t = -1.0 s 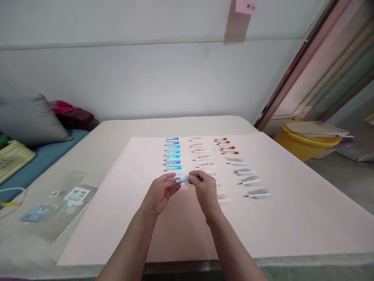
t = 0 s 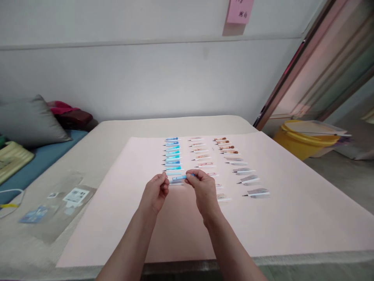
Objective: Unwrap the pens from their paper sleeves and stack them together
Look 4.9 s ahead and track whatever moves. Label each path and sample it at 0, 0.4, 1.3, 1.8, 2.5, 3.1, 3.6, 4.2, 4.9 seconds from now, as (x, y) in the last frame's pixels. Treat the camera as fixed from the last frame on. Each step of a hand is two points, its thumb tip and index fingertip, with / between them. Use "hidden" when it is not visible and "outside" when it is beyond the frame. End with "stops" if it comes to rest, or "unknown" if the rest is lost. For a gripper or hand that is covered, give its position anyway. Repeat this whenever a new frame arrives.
blue patterned pen barrel: (179, 179) (180, 178) (179, 179) (178, 179) (171, 177) stops
left hand: (167, 173)/(166, 178) (173, 175)/(172, 178) (173, 175)/(173, 174) (168, 182)/(173, 174) (163, 176)/(166, 176) (154, 176)/(155, 178) (172, 182)/(178, 179) (166, 185)/(169, 185) (198, 230)/(201, 226)
right hand: (187, 174)/(187, 172) (187, 174)/(188, 173) (187, 177)/(189, 176) (187, 176)/(186, 175) (192, 180)/(190, 178) (177, 217)/(172, 221) (180, 235)/(177, 235) (187, 240)/(183, 239) (188, 258)/(182, 239)

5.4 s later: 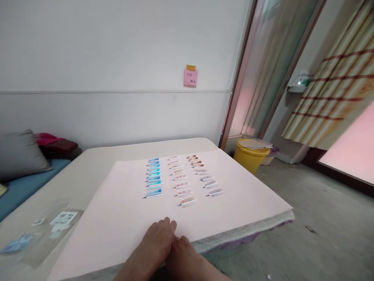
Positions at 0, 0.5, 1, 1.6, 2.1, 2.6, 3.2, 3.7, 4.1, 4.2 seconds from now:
white pen refill: (153, 197) (153, 197) (153, 197) (153, 197) (156, 195) (156, 205) (151, 217) (167, 211) (170, 205) (170, 205)
left hand: (170, 234)/(174, 233) (170, 240)/(175, 240) (159, 233)/(162, 228) (147, 217)/(147, 215) (152, 200)/(152, 202) (153, 198)/(155, 199) (143, 215)/(146, 218) (166, 211)/(170, 214) (150, 197)/(153, 193) (150, 198)/(153, 193)
right hand: (167, 258)/(161, 244) (173, 254)/(167, 248) (166, 257)/(168, 252) (170, 243)/(168, 242) (175, 243)/(172, 243) (175, 242)/(172, 244) (174, 240)/(172, 241) (174, 216)/(172, 217) (178, 212)/(175, 218) (178, 212)/(175, 218)

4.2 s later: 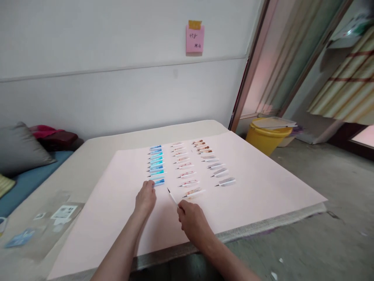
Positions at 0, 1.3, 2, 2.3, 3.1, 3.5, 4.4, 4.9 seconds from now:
pale blue pen front section: (159, 183) (157, 196) (154, 189) (158, 191) (170, 191) (170, 191) (173, 193) (159, 198)
white pen refill: (174, 198) (175, 196) (166, 203) (166, 202) (178, 201) hidden hidden hidden
left hand: (152, 189)/(155, 184) (157, 190)/(154, 186) (153, 187)/(150, 183) (155, 186)/(151, 184) (170, 189)/(170, 190) (170, 192)/(169, 194) (171, 195)/(175, 197) (161, 200)/(160, 200)
right hand: (182, 208)/(179, 214) (182, 206)/(181, 213) (175, 211)/(171, 216) (176, 211)/(173, 218) (180, 203)/(181, 203) (175, 203)/(174, 204) (179, 204)/(179, 213) (164, 207)/(170, 209)

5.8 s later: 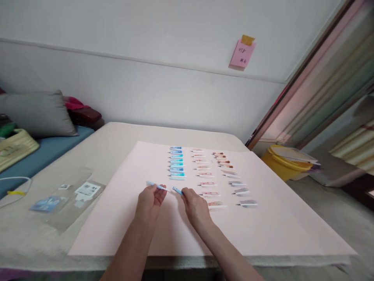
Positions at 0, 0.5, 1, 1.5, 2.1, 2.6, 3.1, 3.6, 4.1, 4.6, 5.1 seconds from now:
blue patterned pen barrel: (178, 191) (190, 198) (197, 200) (204, 202) (201, 205) (198, 205) (198, 204) (202, 209) (204, 210) stops
pale blue pen front section: (153, 185) (181, 186) (190, 188) (201, 188) (201, 191) (199, 193) (198, 193) (198, 193) (200, 192) stops
left hand: (157, 185)/(157, 183) (179, 185)/(180, 187) (187, 188)/(189, 190) (194, 189)/(196, 189) (192, 189)/(189, 185) (188, 187)/(185, 182) (185, 184)/(183, 180) (186, 186)/(179, 176) (188, 185)/(182, 175) (192, 191)/(190, 196) (198, 194)/(198, 199)
right hand: (183, 193)/(183, 193) (197, 204)/(196, 207) (203, 206)/(198, 205) (202, 203)/(199, 203) (199, 205)/(196, 213) (196, 208)/(197, 219) (195, 208)/(194, 215) (199, 205)/(196, 214) (200, 207)/(197, 214) (199, 205)/(196, 214) (200, 204)/(197, 213)

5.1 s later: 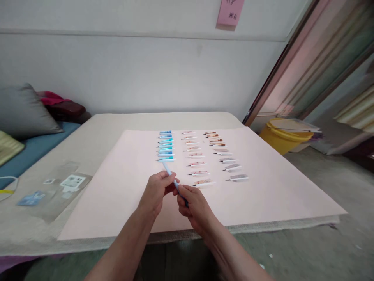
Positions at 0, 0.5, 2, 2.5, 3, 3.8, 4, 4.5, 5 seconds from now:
blue patterned pen barrel: (177, 187) (174, 186) hidden (92, 197) stops
pale blue pen front section: (168, 170) (160, 170) (109, 173) (108, 175) stops
teal patterned pen barrel: (166, 158) (166, 158) (166, 158) (166, 158) (166, 158) (170, 157) (172, 157) (173, 163) (173, 186)
white pen refill: hidden hidden (165, 159) (165, 159) hidden hidden hidden (177, 163) (180, 185)
left hand: (176, 174)/(178, 180) (164, 169)/(164, 171) (106, 178)/(105, 180) (122, 170)/(119, 172) (170, 171)/(168, 159) (169, 162)/(168, 155) (171, 159)/(170, 155) (171, 167)/(172, 163) (168, 186)/(173, 179)
right hand: (179, 184)/(177, 193) (182, 194)/(177, 178) (178, 205)/(171, 202) (181, 206)/(175, 203) (178, 210)/(171, 205) (182, 205)/(176, 201) (183, 204)/(178, 200) (183, 203)/(178, 198) (190, 197)/(187, 198)

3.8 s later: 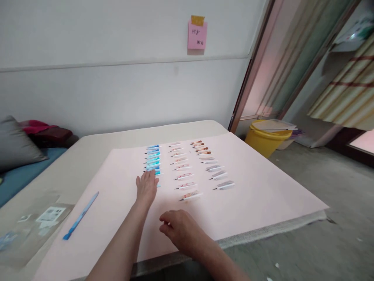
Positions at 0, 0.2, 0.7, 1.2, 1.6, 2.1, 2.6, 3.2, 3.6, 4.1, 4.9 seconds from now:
teal patterned pen barrel: (157, 173) (158, 172) (160, 179) (161, 204) (156, 206) stops
pale mint pen front section: (158, 187) hidden hidden hidden (149, 208) (148, 209) (142, 227) (133, 193) (134, 193) (134, 191) (142, 193)
white pen refill: hidden hidden (163, 179) (166, 202) (153, 199) (153, 200) (153, 200) (145, 204) (145, 204) (146, 204) (150, 206)
left hand: (156, 178)/(155, 171) (157, 175)/(157, 170) (159, 183)/(160, 178) (156, 205)/(161, 196) (134, 208)/(134, 205) (139, 211)/(145, 207) (141, 212)/(144, 211) (130, 190)/(130, 188) (130, 191)/(128, 189) (131, 188)/(129, 183) (145, 197)/(144, 187)
right hand: (165, 225)/(160, 221) (165, 224)/(161, 220) (166, 222)/(161, 218) (175, 214)/(172, 216) (169, 205)/(168, 205) (163, 204)/(165, 202) (166, 198)/(164, 200) (160, 209)/(160, 214) (160, 210)/(158, 215) (159, 209)/(157, 214) (153, 210)/(159, 208)

